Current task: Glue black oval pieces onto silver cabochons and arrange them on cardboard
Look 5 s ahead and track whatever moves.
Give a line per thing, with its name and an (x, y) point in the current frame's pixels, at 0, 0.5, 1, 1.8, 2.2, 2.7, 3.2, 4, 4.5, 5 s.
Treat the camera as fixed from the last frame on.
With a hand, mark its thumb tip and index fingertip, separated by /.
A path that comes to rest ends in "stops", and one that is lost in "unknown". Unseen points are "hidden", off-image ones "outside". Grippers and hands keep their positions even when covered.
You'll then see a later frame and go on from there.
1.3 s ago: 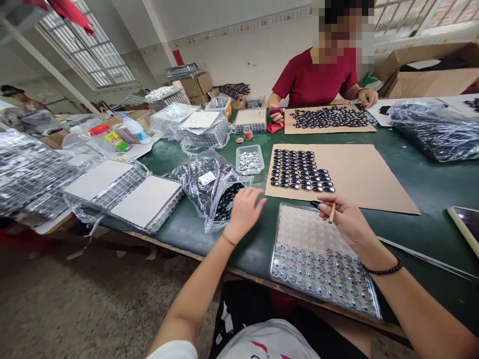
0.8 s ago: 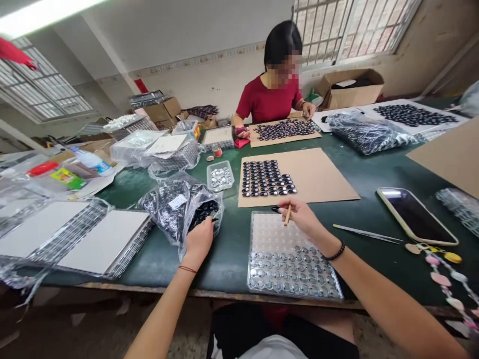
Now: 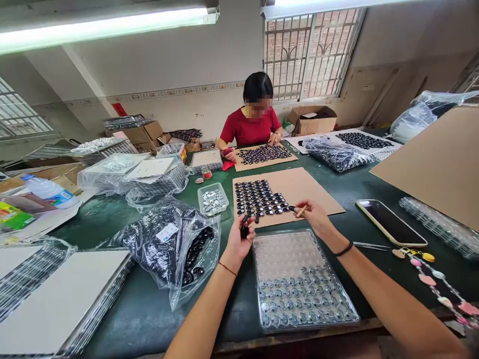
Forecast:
wooden pick-up stick: (302, 210) (278, 190) (276, 188) (279, 192) (279, 194) (262, 228) (266, 231) (276, 225) (320, 247) (299, 228)
handful of black oval pieces: (245, 228) (242, 229) (241, 233) (245, 236) (246, 238) (240, 235) (241, 235) (250, 234) (257, 233) hidden
black oval piece: (292, 208) (275, 192) hidden hidden hidden hidden hidden hidden hidden hidden
silver cabochon: hidden hidden hidden hidden hidden hidden hidden hidden (310, 268) (291, 240)
left hand: (246, 217)/(246, 221) (243, 216)/(242, 223) (242, 221)/(242, 223) (247, 222)/(247, 223) (247, 224)/(246, 225) (240, 223)/(239, 224) (241, 222)/(241, 222) (266, 221)/(264, 225) (262, 220)/(262, 220) (268, 223)/(268, 227)
right hand: (292, 207)/(296, 206) (275, 186)/(274, 185) (276, 185)/(275, 184) (277, 189)/(276, 190) (278, 191)/(276, 192) (259, 221)/(256, 223) (260, 226)/(256, 225) (264, 220)/(265, 221) (307, 253)/(307, 260) (290, 230)/(292, 237)

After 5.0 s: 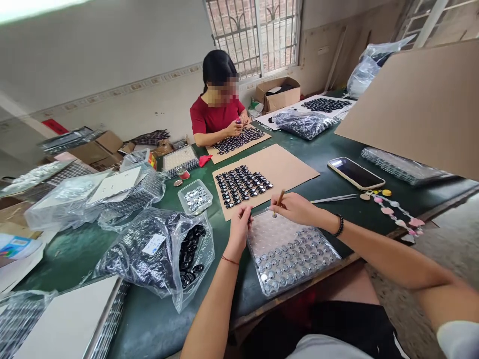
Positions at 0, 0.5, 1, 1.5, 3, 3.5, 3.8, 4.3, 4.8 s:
wooden pick-up stick: (279, 202) (274, 207) (276, 205) (281, 195) (281, 208) (279, 211) (276, 213) (270, 194) (269, 199)
silver cabochon: (275, 215) (264, 215) (260, 211) (261, 208) (264, 219) (262, 221) (260, 221) (259, 215) hidden
left hand: (251, 206)/(253, 210) (265, 217)/(266, 216) (257, 212)/(258, 219) (257, 209)/(260, 208) (270, 224)/(268, 216) (269, 224)/(270, 217) (268, 222)/(269, 218) (265, 216)/(264, 211) (268, 217)/(265, 210)
right hand: (271, 207)/(275, 212) (265, 210)/(267, 215) (266, 208)/(267, 213) (270, 198)/(271, 205) (270, 212)/(270, 218) (268, 214)/(268, 220) (266, 216)/(268, 222) (265, 201)/(269, 207) (263, 213)/(264, 210)

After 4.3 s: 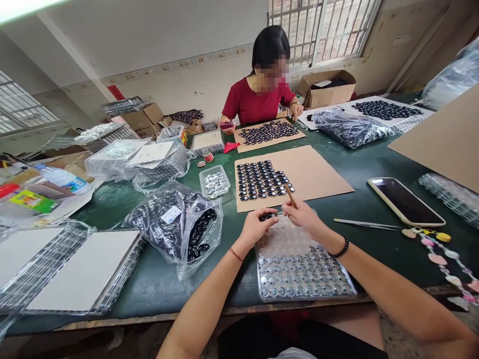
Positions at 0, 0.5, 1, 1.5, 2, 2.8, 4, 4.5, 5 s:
wooden pick-up stick: (290, 197) (288, 203) (286, 200) (285, 204) (283, 205) (294, 193) (288, 163) (326, 231) (286, 194)
black oval piece: (267, 216) (272, 216) (275, 214) (275, 215) (274, 213) (279, 203) hidden hidden hidden
silver cabochon: hidden hidden hidden hidden hidden hidden hidden (316, 246) (279, 209)
left hand: (279, 219)/(278, 213) (281, 221)/(279, 212) (281, 219)/(279, 211) (278, 218)/(272, 218) (277, 217)/(274, 220) (266, 206)/(265, 215) (269, 212)/(269, 207) (287, 219)/(284, 221) (275, 215)/(274, 209)
right hand: (283, 204)/(286, 210) (277, 215)/(278, 212) (279, 212)/(278, 213) (281, 212)/(278, 212) (280, 212)/(277, 211) (285, 200)/(282, 200) (286, 170)/(283, 176) (315, 232)/(317, 242) (279, 199)/(283, 207)

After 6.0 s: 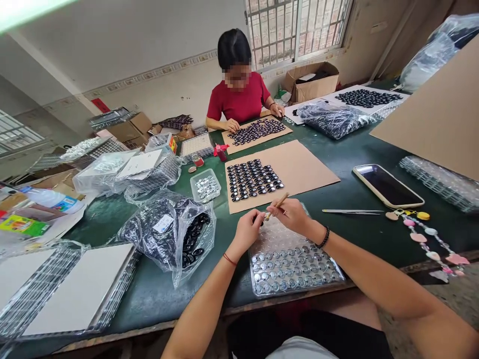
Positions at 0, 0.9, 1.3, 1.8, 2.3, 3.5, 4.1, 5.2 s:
wooden pick-up stick: (278, 204) (290, 197) (286, 201) (284, 196) (284, 198) (289, 194) (284, 199) (281, 210)
silver cabochon: (266, 218) (265, 213) (264, 215) (264, 215) (267, 216) (275, 212) (266, 216) (265, 217)
left hand: (264, 214)/(263, 223) (266, 214)/(267, 214) (270, 217)/(272, 217) (270, 217)/(272, 219) (268, 217)/(269, 216) (265, 218)/(268, 215) (257, 212)/(259, 214) (271, 220)/(271, 215)
right hand: (269, 209)/(272, 216) (282, 195)/(279, 202) (276, 200)/(275, 205) (277, 192)/(275, 202) (279, 192)/(278, 201) (284, 190)/(285, 199) (279, 194)/(279, 202) (270, 213)/(271, 219)

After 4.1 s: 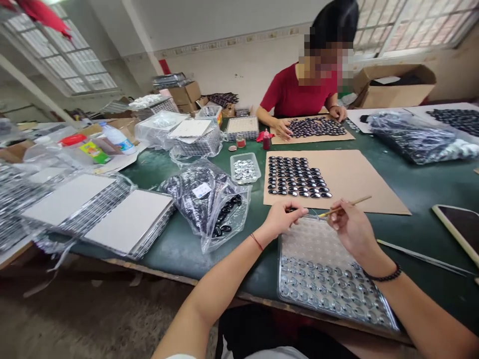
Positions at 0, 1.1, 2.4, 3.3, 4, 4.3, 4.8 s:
wooden pick-up stick: (344, 206) (338, 217) (344, 204) (319, 209) (320, 206) (331, 197) (322, 152)
black oval piece: (292, 209) (304, 216) (303, 215) (308, 217) (312, 212) (314, 206) (315, 162)
left hand: (307, 209)/(303, 211) (317, 223)/(315, 218) (316, 219)/(313, 215) (320, 221)/(309, 225) (315, 214)/(310, 220) (306, 203)/(301, 210) (300, 206)/(299, 199)
right hand: (340, 199)/(334, 208) (324, 215)/(320, 222) (342, 196)/(337, 210) (316, 217)/(315, 221) (318, 211)/(315, 218) (320, 206)/(317, 206) (319, 161)/(317, 160)

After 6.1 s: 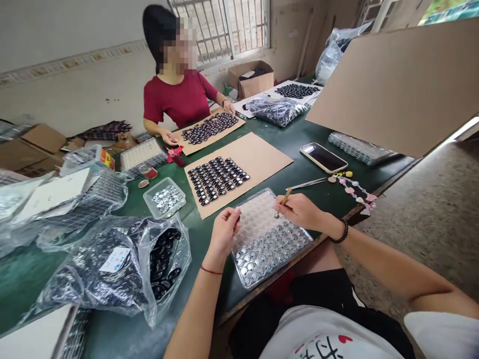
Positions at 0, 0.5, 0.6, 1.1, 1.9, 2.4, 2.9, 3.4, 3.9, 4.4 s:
wooden pick-up stick: (284, 201) (249, 184) (255, 180) (252, 191) (248, 202) (246, 206) (239, 196) (227, 162) (222, 151) (266, 134)
black oval piece: hidden hidden hidden (226, 213) (232, 211) (232, 213) (232, 208) (228, 173) hidden hidden
silver cabochon: (276, 215) (227, 208) (234, 202) (233, 206) (235, 210) hidden hidden hidden hidden hidden
left hand: (240, 208)/(239, 216) (228, 209)/(230, 206) (209, 204)/(212, 201) (238, 209)/(238, 210) (241, 213)/(241, 206) (240, 211)/(242, 208) (239, 210)/(236, 206) (206, 205)/(206, 208) (204, 209)/(201, 204) (218, 205)/(217, 203)
right hand: (273, 207)/(278, 215) (239, 187)/(239, 195) (246, 182)/(243, 191) (241, 196)/(242, 204) (238, 207)/(238, 211) (237, 211)/(238, 215) (236, 208)/(235, 204) (225, 175)/(225, 176) (225, 160)/(225, 160) (259, 134)/(259, 147)

